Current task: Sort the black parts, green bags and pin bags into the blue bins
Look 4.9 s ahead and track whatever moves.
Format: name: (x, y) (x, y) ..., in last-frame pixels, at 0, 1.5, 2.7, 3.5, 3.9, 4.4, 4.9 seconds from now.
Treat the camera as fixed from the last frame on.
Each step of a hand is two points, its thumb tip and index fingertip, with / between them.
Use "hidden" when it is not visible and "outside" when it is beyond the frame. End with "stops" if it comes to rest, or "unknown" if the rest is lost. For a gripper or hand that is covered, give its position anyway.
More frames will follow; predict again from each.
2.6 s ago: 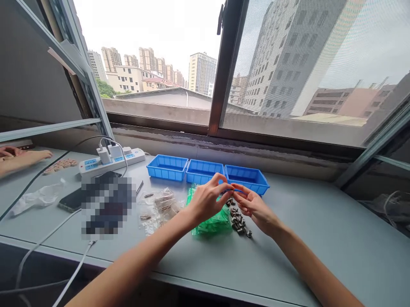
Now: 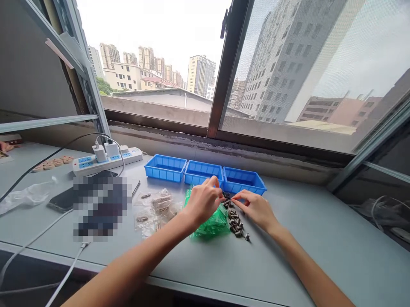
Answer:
small black metal part: hidden (227, 203) (230, 193) (241, 186) (252, 185) (256, 185) hidden
left hand: (223, 197)/(220, 199) (207, 185)/(211, 186) (225, 195)/(226, 191) (225, 194)/(222, 191) (225, 190)/(220, 190) (224, 186)/(219, 188) (229, 194)/(226, 196)
right hand: (232, 197)/(232, 202) (231, 203)/(227, 204) (230, 193)/(229, 186) (241, 185)/(235, 185) (250, 182)/(246, 183) (252, 179)/(252, 181) (234, 197)/(230, 191)

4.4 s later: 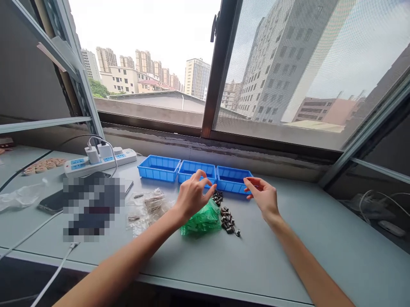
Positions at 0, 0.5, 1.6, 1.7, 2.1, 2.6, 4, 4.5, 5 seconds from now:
small black metal part: hidden hidden hidden hidden (220, 204) (224, 195) (228, 189) (243, 184) hidden
left hand: (214, 186)/(210, 188) (220, 193)/(217, 195) (225, 201)/(217, 200) (223, 200)/(217, 198) (220, 192)/(215, 194) (228, 201)/(224, 193) (220, 194)/(216, 193) (218, 188)/(215, 189) (216, 187)/(216, 188)
right hand: (242, 178)/(242, 180) (225, 196)/(222, 190) (224, 198)/(222, 195) (224, 199)/(222, 197) (223, 207)/(219, 207) (225, 196)/(222, 188) (227, 188)/(226, 190) (240, 181)/(240, 183) (232, 186)/(229, 182)

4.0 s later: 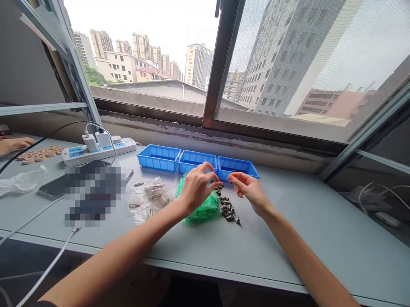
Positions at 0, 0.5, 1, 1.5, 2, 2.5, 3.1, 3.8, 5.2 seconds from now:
small black metal part: (229, 178) (243, 174) hidden hidden hidden hidden hidden hidden hidden
small black metal part: hidden hidden hidden hidden hidden hidden hidden (224, 200) (224, 180)
left hand: (220, 183)/(215, 181) (219, 176)/(215, 178) (216, 176)/(216, 177) (225, 189)/(217, 192) (225, 185)/(217, 191) (221, 183)/(211, 191) (216, 171)/(209, 178) (216, 172)/(210, 181) (221, 182)/(219, 181)
right hand: (228, 177)/(226, 179) (241, 170)/(240, 172) (233, 175)/(229, 172) (226, 187)/(224, 185) (222, 189)/(219, 193) (219, 192)/(219, 195) (230, 194)/(230, 197) (224, 205)/(223, 200) (224, 181)/(223, 175)

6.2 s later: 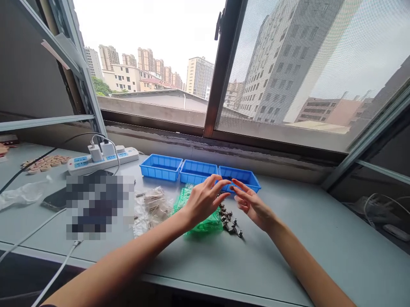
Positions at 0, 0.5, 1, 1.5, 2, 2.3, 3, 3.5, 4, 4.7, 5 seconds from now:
small black metal part: (231, 188) (229, 192) (244, 182) hidden hidden hidden hidden hidden hidden hidden hidden
small black metal part: hidden hidden hidden hidden hidden hidden hidden hidden (219, 204) (227, 190) (226, 188)
left hand: (230, 192)/(229, 183) (227, 194)/(224, 191) (225, 183)/(220, 181) (224, 184)/(224, 172) (227, 205)/(223, 198) (222, 208)/(220, 200) (217, 178)/(220, 181) (222, 200)/(217, 202) (223, 195)/(217, 197) (224, 196)/(222, 190) (223, 191)/(222, 189)
right hand: (234, 188)/(230, 180) (230, 189)/(227, 184) (241, 178)/(237, 180) (247, 178)/(244, 176) (229, 201)/(232, 206) (228, 204)/(229, 208) (218, 205)/(210, 203) (219, 206)/(217, 207) (220, 207)/(215, 209) (226, 187)/(222, 188) (227, 188)/(224, 184)

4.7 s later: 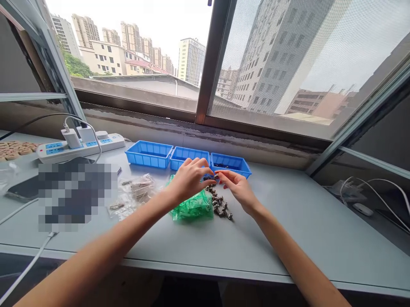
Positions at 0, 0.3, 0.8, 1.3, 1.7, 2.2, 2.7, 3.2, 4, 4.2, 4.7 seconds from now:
small black metal part: (217, 177) (216, 175) (216, 174) (217, 175) (227, 168) hidden hidden hidden hidden hidden hidden
left hand: (214, 182)/(211, 177) (213, 178)/(212, 176) (214, 174)/(215, 174) (212, 178)/(207, 177) (206, 174)/(203, 177) (211, 185)/(203, 183) (207, 176)/(205, 177) (211, 178)/(201, 183) (210, 180)/(208, 182) (216, 187)/(208, 187) (215, 185)/(205, 189)
right hand: (216, 174)/(212, 175) (217, 174)/(214, 171) (217, 177)/(213, 171) (218, 173)/(213, 172) (224, 169)/(224, 172) (233, 167)/(233, 164) (223, 185)/(218, 180) (219, 190)/(215, 186) (222, 189)/(216, 185) (220, 186)/(216, 186) (226, 224)/(213, 192)

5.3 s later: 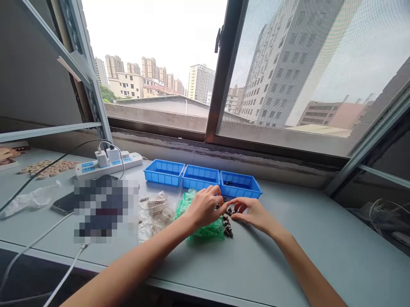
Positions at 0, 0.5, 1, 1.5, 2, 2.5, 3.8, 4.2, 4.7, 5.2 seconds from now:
small black metal part: hidden (231, 214) (229, 209) (223, 195) (219, 195) (224, 192) (222, 192) (225, 188) (240, 181) hidden
left hand: (228, 204)/(221, 208) (226, 205)/(220, 209) (226, 212)/(219, 215) (224, 202)/(220, 198) (222, 202)/(217, 194) (225, 197)/(222, 192) (222, 193)/(221, 192) (221, 191)/(224, 186) (221, 197)/(220, 196) (225, 194)/(222, 183)
right hand: (232, 216)/(227, 208) (232, 210)/(229, 206) (231, 206)/(229, 210) (222, 190)/(222, 188) (221, 192)/(220, 194) (224, 190)/(226, 191) (223, 189)/(223, 191) (225, 188)/(226, 189) (238, 178)/(238, 181) (225, 185)/(228, 185)

